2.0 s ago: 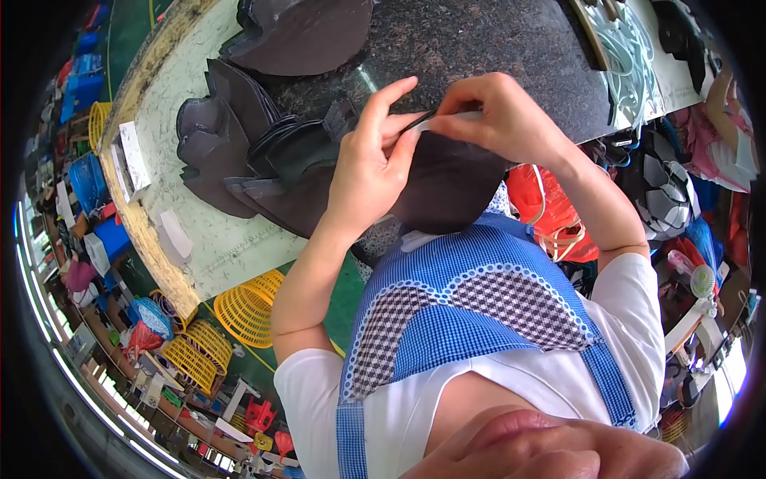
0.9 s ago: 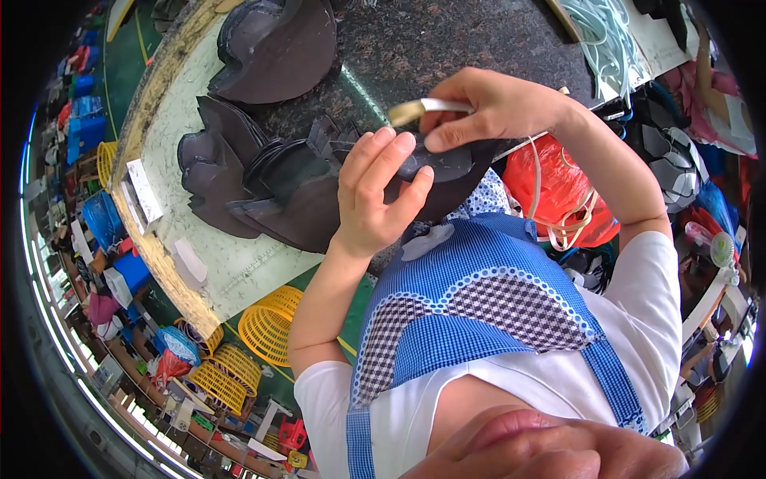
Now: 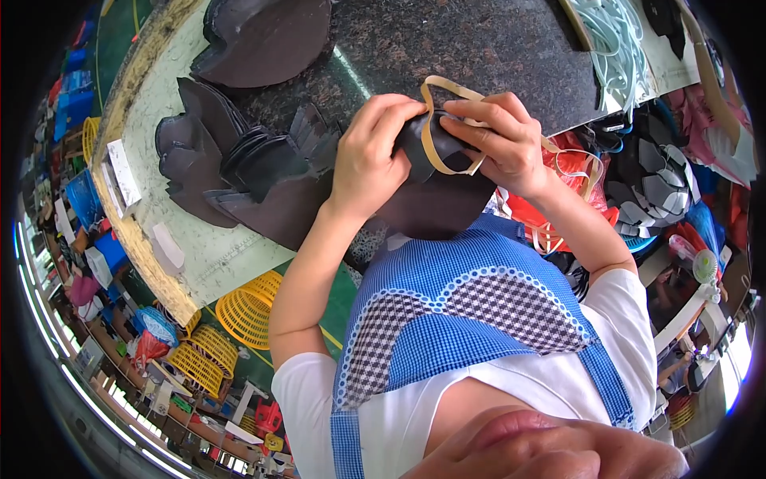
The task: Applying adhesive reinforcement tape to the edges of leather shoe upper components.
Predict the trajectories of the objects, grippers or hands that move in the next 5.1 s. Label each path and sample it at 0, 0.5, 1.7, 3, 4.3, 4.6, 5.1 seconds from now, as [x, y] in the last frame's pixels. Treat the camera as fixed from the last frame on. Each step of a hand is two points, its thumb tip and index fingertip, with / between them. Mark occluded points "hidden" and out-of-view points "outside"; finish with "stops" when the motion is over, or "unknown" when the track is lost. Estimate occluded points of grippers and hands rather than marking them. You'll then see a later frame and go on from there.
white adhesive tape strip with tan backing: [431, 114] [421, 130] [465, 22] [522, 48] stops
dark leather shoe upper piece: [437, 186] [434, 191] [331, 193] [367, 173] [378, 193] [375, 190] [375, 186]
stack of folded leather uppers: [278, 180] [278, 180] [323, 167] [366, 151] [371, 170] stops
thin silver-blue pen: hidden hidden hidden outside [375, 73] [417, 23] outside
left hand: [397, 140]/[423, 107] [402, 155]/[407, 125] [286, 161]/[278, 149] [356, 116]/[344, 87] [347, 151]/[335, 129] stops
right hand: [467, 149]/[450, 121] [460, 157]/[443, 131] [476, 56]/[484, 8] outside [356, 97]/[357, 99] [377, 44]/[374, 60] [372, 12]/[402, 8]

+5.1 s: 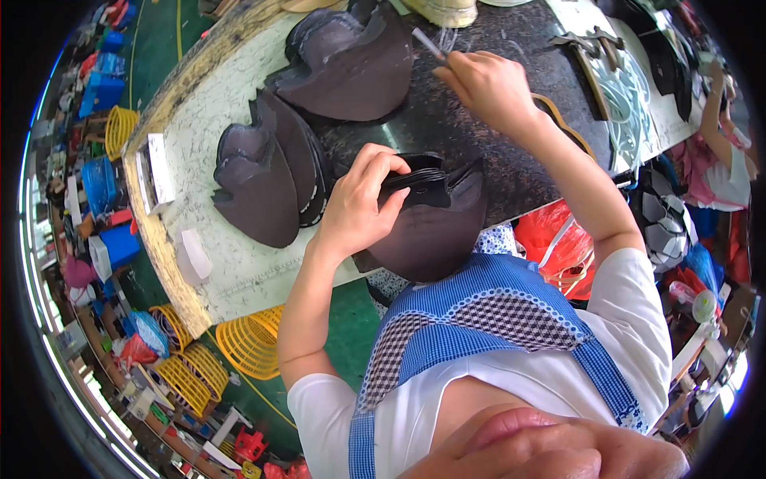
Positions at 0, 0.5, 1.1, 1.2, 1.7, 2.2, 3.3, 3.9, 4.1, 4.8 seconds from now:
white adhesive tape strip with tan backing: [560, 122] [560, 122] [560, 122] [560, 122] [560, 122] [560, 122] [560, 122] [560, 122] [560, 122] [613, 95]
dark leather shoe upper piece: [431, 228] [440, 176] [418, 148] [399, 166] [392, 213] [559, 129] [576, 36] hidden hidden hidden
stack of folded leather uppers: [429, 210] [428, 159] [409, 135] [388, 160] [370, 201] [553, 114] [578, 30] [614, 20] hidden hidden
thin silver-blue pen: [431, 48] [466, 70] stops
stack of flat leather uppers: [347, 66] [347, 66] [347, 66] [347, 66] [347, 66] [347, 66] [347, 66] [343, 55] [330, 46] [447, 207]
left hand: [405, 195]/[401, 173] [376, 159]/[289, 111] [362, 152]/[358, 124] [342, 169]/[336, 136] [327, 206]/[312, 178] [523, 95]/[514, 49] [475, 106]/[434, 53] [318, 44]/[302, 22] [290, 42]/[274, 7] [416, 182]/[418, 152]
right hand: [442, 74]/[466, 74] [462, 155]/[451, 131] [524, 131]/[490, 81] [548, 11]/[542, 4] outside [546, 64]/[524, 59] [609, 43]/[602, 36] [621, 29]/[620, 25] [570, 83]/[568, 74] [648, 123]/[631, 128]

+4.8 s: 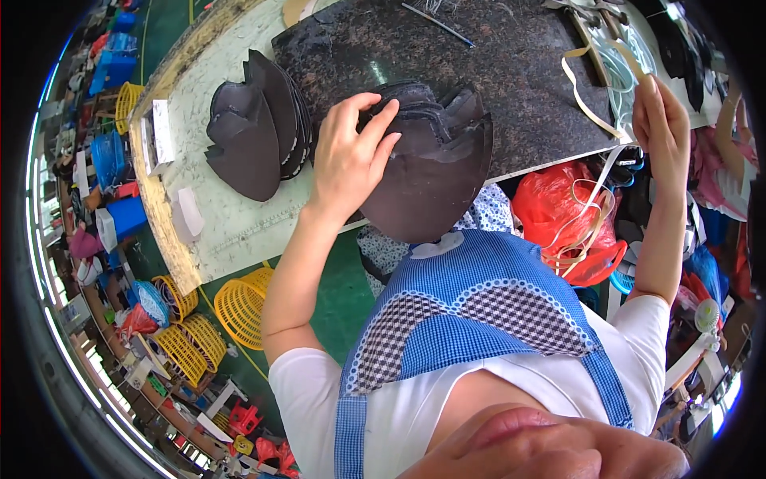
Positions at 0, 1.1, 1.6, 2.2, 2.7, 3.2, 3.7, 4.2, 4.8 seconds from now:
white adhesive tape strip with tan backing: [604, 54] [406, 159] [416, 152] [505, 69] [432, 144] [474, 186] [471, 175] [539, 100] [520, 154]
stack of flat leather uppers: [425, 162] [395, 107] stops
dark leather shoe upper piece: [429, 180] [426, 207] [417, 207] [431, 211] [412, 224] [414, 222] [410, 219] [302, 170] [287, 180]
left hand: [395, 137]/[396, 106] [408, 169]/[384, 105] [380, 175]/[373, 130] [398, 201]/[394, 176] [411, 174]/[389, 130] [376, 179]/[394, 161] [377, 220]/[381, 197] [259, 140]/[247, 133] [418, 170]/[409, 114]
right hand: [644, 83]/[627, 89] [415, 160]/[412, 154] [437, 153]/[450, 131] [548, 65]/[543, 110] [423, 182]/[414, 168] [449, 200]/[422, 173] [454, 200]/[433, 178] [562, 92]/[547, 102] [530, 146]/[527, 155]

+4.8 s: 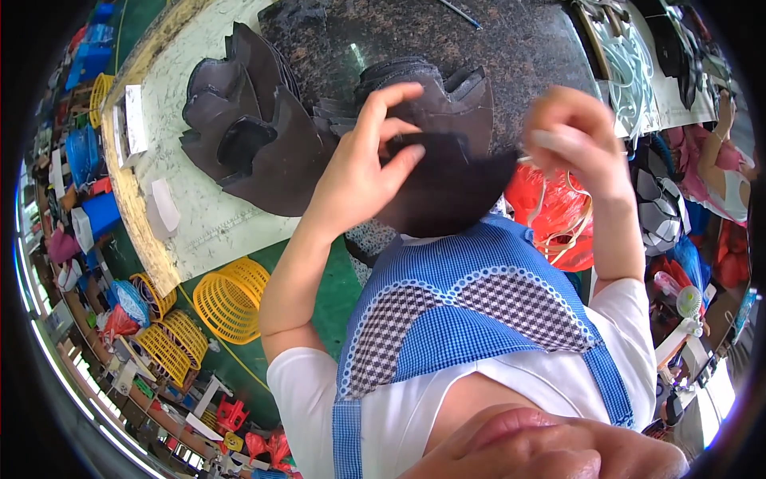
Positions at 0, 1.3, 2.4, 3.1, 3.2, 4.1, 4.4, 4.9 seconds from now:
white adhesive tape strip with tan backing: [545, 141] [522, 44] [443, 122] [518, 66] [508, 63] [616, 83] [578, 89] [544, 99]
dark leather shoe upper piece: [445, 186] [423, 196] [418, 209] [303, 169] [292, 164] [344, 17] stops
dark leather shoe upper piece: hidden hidden hidden hidden hidden [431, 145] [431, 146] [438, 167]
left hand: [419, 153]/[413, 94] [415, 189]/[388, 139] [390, 156]/[401, 139] [288, 159]/[273, 149] [263, 157]/[251, 150] [400, 107]/[401, 74] [398, 110]/[404, 82] [409, 143]/[407, 97]
right hand: [549, 133]/[543, 142] [560, 47]/[536, 90] [447, 175]/[428, 151] [573, 78]/[555, 80] [569, 77]/[551, 80] [653, 86]/[642, 96] [589, 77]/[593, 94] [546, 93]/[531, 97]

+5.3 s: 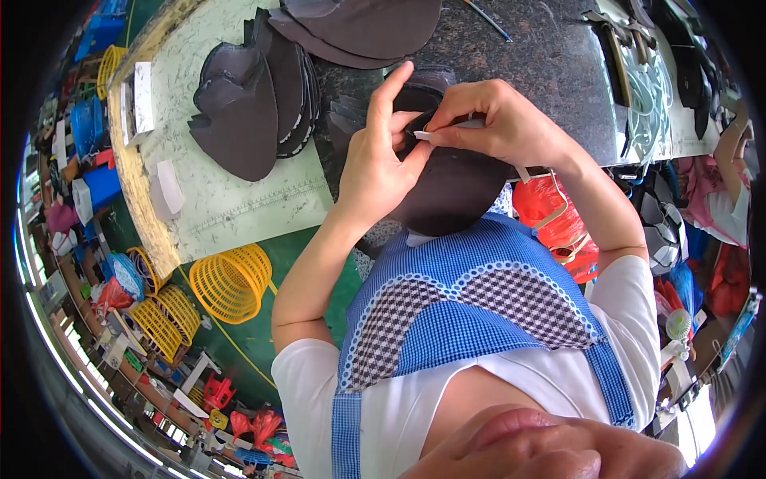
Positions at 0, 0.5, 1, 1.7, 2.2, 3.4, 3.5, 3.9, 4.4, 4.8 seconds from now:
white adhesive tape strip with tan backing: [426, 137] [437, 125] [530, 31] [454, 109] [496, 137] [614, 120] [622, 93] [607, 101] [595, 127] [433, 152]
dark leather shoe upper piece: [449, 186] [438, 184] [441, 184] [452, 190] [429, 202] [433, 183] [420, 136] [348, 35] stops
dark leather shoe upper piece: hidden hidden hidden hidden hidden hidden hidden [427, 151] [435, 209] [436, 196]
left hand: [429, 144]/[407, 69] [403, 152]/[405, 105] [419, 170]/[415, 141] [432, 165]/[436, 157] [400, 153]/[417, 123] [404, 144]/[395, 128] [379, 61]/[366, 45] [389, 74]/[393, 38] [413, 192]/[429, 167] [421, 146]/[400, 82]
right hand: [444, 142]/[434, 130] [461, 130]/[470, 103] [557, 57]/[545, 88] [461, 149]/[448, 125] [466, 145]/[452, 126] [552, 125]/[539, 123] [594, 99]/[573, 105] [611, 128]/[594, 124] [616, 131]/[616, 148] [447, 150]/[440, 147]

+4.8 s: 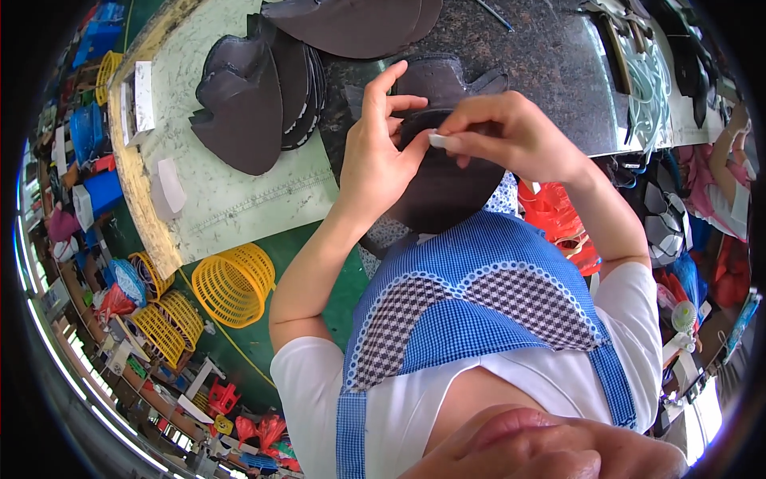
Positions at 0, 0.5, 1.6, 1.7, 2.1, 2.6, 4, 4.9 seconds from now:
white adhesive tape strip with tan backing: [440, 141] [421, 131] [444, 117] [462, 103] [455, 120] [444, 149] [623, 133] [429, 137]
dark leather shoe upper piece: [445, 186] [435, 183] [456, 184] [458, 176] [439, 192] [432, 192] [347, 27] [347, 27]
dark leather shoe upper piece: [437, 86] [437, 86] [437, 86] [437, 86] [437, 86] [437, 86] [447, 196] [430, 188]
left hand: [427, 137]/[405, 73] [399, 146]/[384, 96] [436, 173]/[440, 166] [446, 165]/[429, 128] [403, 149]/[426, 115] [393, 164]/[405, 137] [427, 166]/[440, 143] [397, 152]/[390, 113]
right hand: [455, 138]/[448, 136] [446, 138]/[454, 128] [448, 153]/[446, 134] [449, 152]/[444, 134] [473, 153]/[451, 108] [476, 170]/[454, 143] [626, 113]/[621, 137] [452, 141]/[466, 119]

